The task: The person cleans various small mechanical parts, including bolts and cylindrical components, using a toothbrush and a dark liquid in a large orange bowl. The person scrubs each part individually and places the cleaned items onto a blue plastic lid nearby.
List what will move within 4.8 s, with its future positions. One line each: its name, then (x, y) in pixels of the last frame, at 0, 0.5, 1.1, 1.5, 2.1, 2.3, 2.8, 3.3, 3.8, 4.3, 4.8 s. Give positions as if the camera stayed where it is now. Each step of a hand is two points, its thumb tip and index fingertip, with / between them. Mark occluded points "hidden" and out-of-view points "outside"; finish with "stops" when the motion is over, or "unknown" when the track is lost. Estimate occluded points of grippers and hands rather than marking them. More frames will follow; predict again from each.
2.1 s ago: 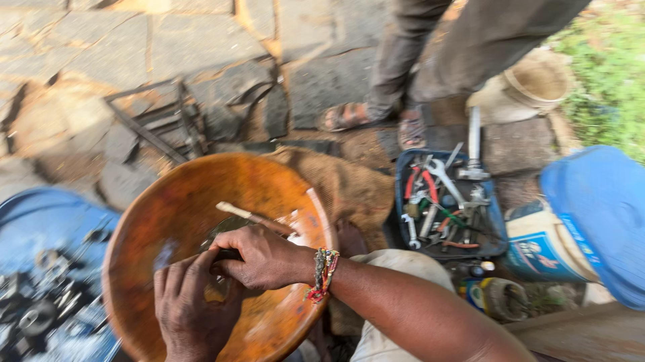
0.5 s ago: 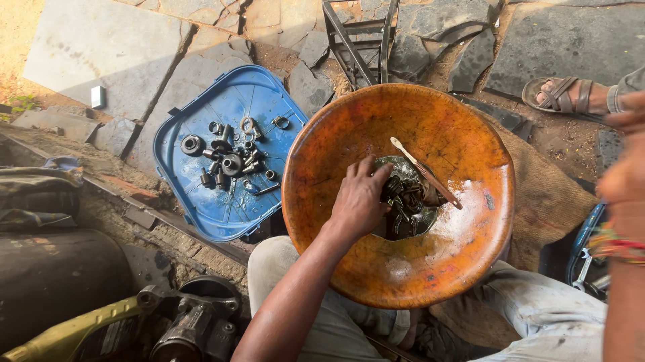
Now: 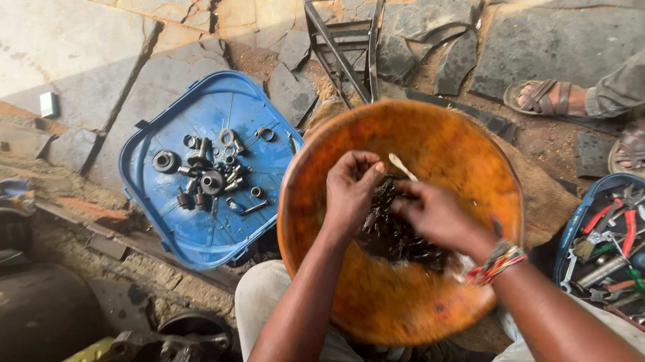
large orange bowl: (401, 221) (401, 221) (401, 221) (401, 221) (401, 221) (401, 221) (401, 221) (401, 221) (409, 198) (413, 194) (407, 184)
long steel bolt: hidden hidden (396, 176) (393, 186) (390, 191) (390, 193) (391, 193) (374, 213) (327, 224) (337, 243) (365, 267)
black rubber bushing: hidden hidden (401, 176) (399, 187) (392, 192) (393, 193) (391, 193) (377, 213) (330, 224) (339, 243) (367, 267)
black rubber bushing: hidden hidden (383, 173) (382, 185) (375, 187) (376, 189) (377, 192) (361, 213) (314, 230) (322, 249) (348, 272)
steel hex nut: hidden hidden (414, 179) (412, 187) (411, 194) (410, 194) (408, 191) (396, 208) (351, 214) (362, 233) (395, 257)
left hand: (379, 169)/(374, 167) (360, 154)/(353, 150) (366, 171)/(376, 156) (368, 165)/(386, 161) (362, 163)/(386, 171) (361, 161)/(387, 170) (360, 166)/(387, 175) (342, 185)/(371, 192) (280, 211)/(317, 209) (285, 229)/(324, 226) (309, 247)/(358, 247)
right hand: (396, 207)/(397, 187) (411, 252)/(417, 199) (417, 191)/(415, 163) (418, 193)/(411, 187) (429, 185)/(419, 189) (418, 189)/(407, 188) (414, 185)/(405, 200) (498, 158)/(526, 136) (497, 183)/(509, 184) (503, 188)/(516, 183) (500, 193)/(518, 185)

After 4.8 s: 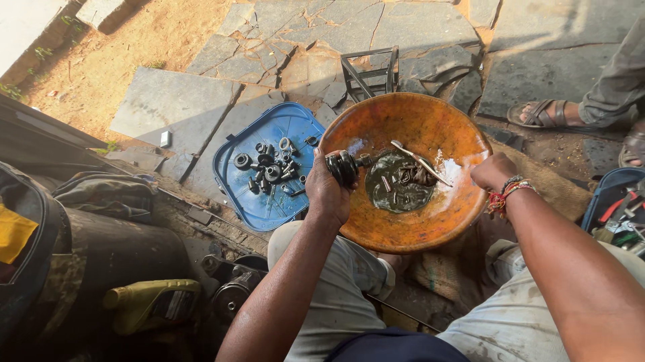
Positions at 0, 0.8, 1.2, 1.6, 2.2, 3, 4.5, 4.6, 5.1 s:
large orange bowl: (403, 173) (398, 200) stops
long steel bolt: (347, 168) (373, 165) (370, 160) (369, 156) (371, 159) (371, 157) (374, 153) (365, 148) (374, 145)
black rubber bushing: (348, 168) (371, 162) (366, 156) (366, 152) (366, 154) (369, 153) (395, 141) (405, 130) (396, 145)
black rubber bushing: (337, 171) (361, 167) (360, 162) (360, 159) (360, 161) (362, 160) (362, 159) (355, 156) (365, 148)
steel hex nut: (364, 161) (391, 163) (384, 156) (384, 152) (386, 157) (383, 153) (407, 146) hidden hidden
left hand: (314, 151)/(342, 155) (355, 149)/(370, 147) (358, 145)/(366, 146) (360, 144)/(367, 144) (361, 146)/(368, 144) (364, 145)/(371, 143) (362, 138)/(364, 146) (355, 134)/(360, 143) (359, 137)/(370, 135)
right hand: (475, 173)/(490, 169) (398, 148)/(390, 162) (387, 153)/(384, 157) (395, 143)/(391, 149) (392, 150)/(388, 153) (391, 149)/(384, 149) (390, 161)/(391, 139) (403, 149)/(401, 128) (396, 156)/(392, 144)

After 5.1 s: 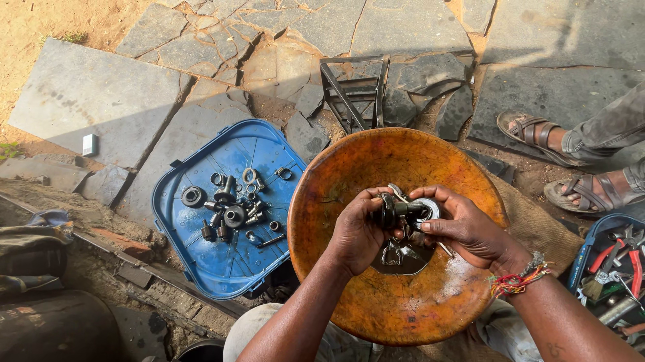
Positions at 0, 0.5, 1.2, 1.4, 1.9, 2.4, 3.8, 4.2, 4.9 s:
long steel bolt: (397, 209) (374, 198) (372, 204) (374, 207) (375, 209) (377, 209) (399, 204) (394, 197) (393, 238)
black rubber bushing: (427, 211) (445, 207) (426, 206) (422, 199) stops
black rubber bushing: (384, 212) (365, 207) (363, 214) (364, 217) (365, 218) (366, 219) (417, 204) (422, 200) (417, 211)
steel hex nut: hidden hidden (447, 202) (462, 192) (446, 214) (441, 218) hidden hidden hidden
left hand: (376, 197)/(389, 191) (356, 189)/(359, 188) (357, 191)/(362, 193) (360, 190)/(362, 197) (362, 191)/(363, 198) (363, 193)/(365, 200) (405, 219)/(401, 198) (385, 204)/(381, 192) (390, 208)/(391, 201)
right hand: (425, 225)/(414, 197) (438, 225)/(439, 199) (438, 210)/(446, 199) (449, 193)/(461, 188) (450, 208)/(455, 198) (452, 223)/(443, 211) (438, 202)/(425, 197) (444, 196)/(431, 193) (439, 198)/(423, 198)

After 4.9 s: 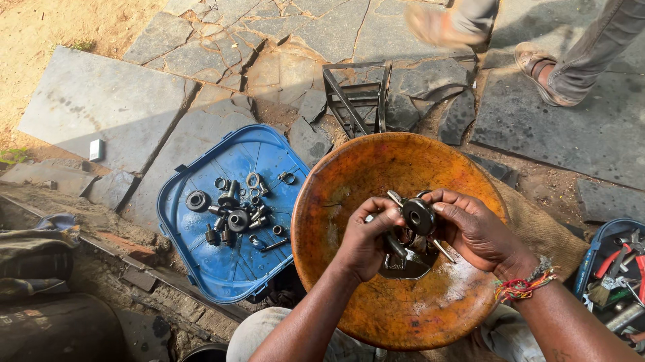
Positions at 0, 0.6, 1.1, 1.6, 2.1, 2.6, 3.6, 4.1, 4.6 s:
long steel bolt: (394, 242) (393, 241) (384, 249) (379, 220) (412, 223) (377, 207) (372, 195) (376, 196) (397, 208)
black rubber bushing: (418, 216) (421, 213) (441, 219) (442, 212) (439, 214) stops
large metal washer: hidden hidden (383, 238) (368, 219) (405, 223) (445, 228) (452, 213) stops
dark oily rag: (402, 234) (402, 234) (402, 234) (402, 234) (402, 234) (402, 234) (405, 236) (406, 225) (407, 211)
left hand: (391, 213)/(392, 206) (417, 235)/(406, 206) (387, 212)/(405, 200) (362, 209)/(368, 209) (397, 217)/(397, 218) (372, 200)/(372, 204) (372, 206)/(367, 196) (373, 204)/(369, 195) (394, 222)/(394, 213)
right hand: (439, 203)/(424, 203) (427, 206)/(422, 209) (418, 232)/(414, 213) (436, 228)/(445, 213) (405, 246)/(404, 206) (431, 246)/(434, 222) (406, 246)/(403, 235) (402, 267)/(396, 255) (408, 226)/(405, 200)

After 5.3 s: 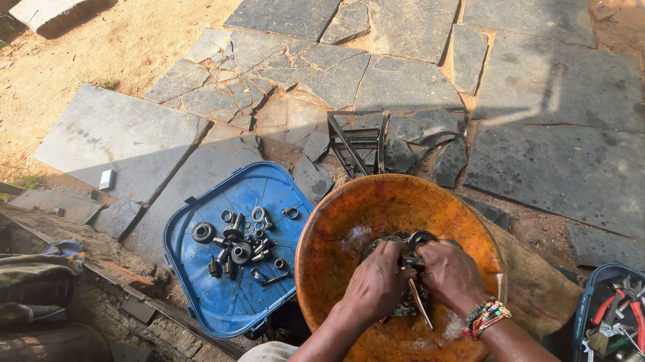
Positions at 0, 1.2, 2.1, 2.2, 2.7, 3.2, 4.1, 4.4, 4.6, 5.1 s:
long steel bolt: (408, 260) (410, 269) (365, 222) (366, 223) (366, 225) (367, 225) (388, 229) (402, 248) (398, 257) (407, 258)
dark oily rag: (413, 259) (416, 266) (395, 273) (389, 274) hidden hidden (411, 232) (408, 242) (409, 240) (414, 240)
left hand: (409, 267)/(398, 260) (408, 258)/(404, 280) (358, 220)/(358, 224) (360, 221)/(358, 224) (363, 225)/(359, 225) (364, 225)/(361, 225) (382, 244)/(376, 236) (404, 257)/(395, 250) (392, 248)/(395, 254) (399, 250)/(399, 257)
right hand: (419, 258)/(423, 262) (427, 263)/(425, 267) (393, 283)/(395, 258) (390, 287)/(387, 263) (388, 288)/(383, 279) (386, 288)/(378, 272) (423, 223)/(419, 218) (405, 232)/(400, 233) (403, 236)/(398, 238) (411, 234)/(404, 231)

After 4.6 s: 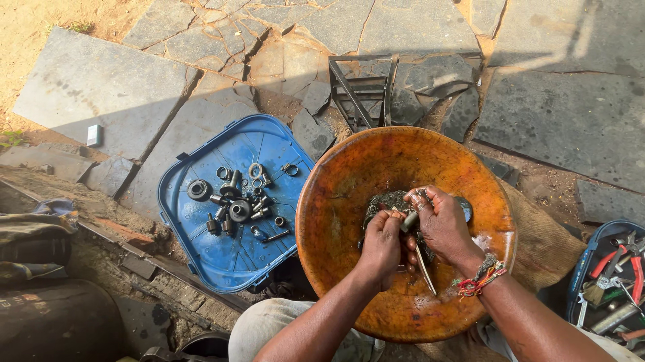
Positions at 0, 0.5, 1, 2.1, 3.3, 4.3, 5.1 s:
long steel bolt: (408, 222) (418, 222) (402, 202) (385, 206) (411, 217) (417, 224) (368, 195)
dark oily rag: (421, 204) (427, 205) (422, 198) (403, 218) (419, 221) (425, 227) (416, 225)
left hand: (402, 213)/(405, 219) (410, 215)/(409, 222) (394, 206)/(387, 199) (385, 199)/(378, 193) (410, 213)/(397, 218) (411, 221)/(402, 231) (366, 189)/(358, 187)
right hand: (414, 200)/(408, 203) (422, 198)/(415, 195) (422, 189)/(415, 187) (398, 236)/(395, 203) (412, 228)/(419, 219) (413, 231)/(420, 228) (415, 244)/(417, 210)

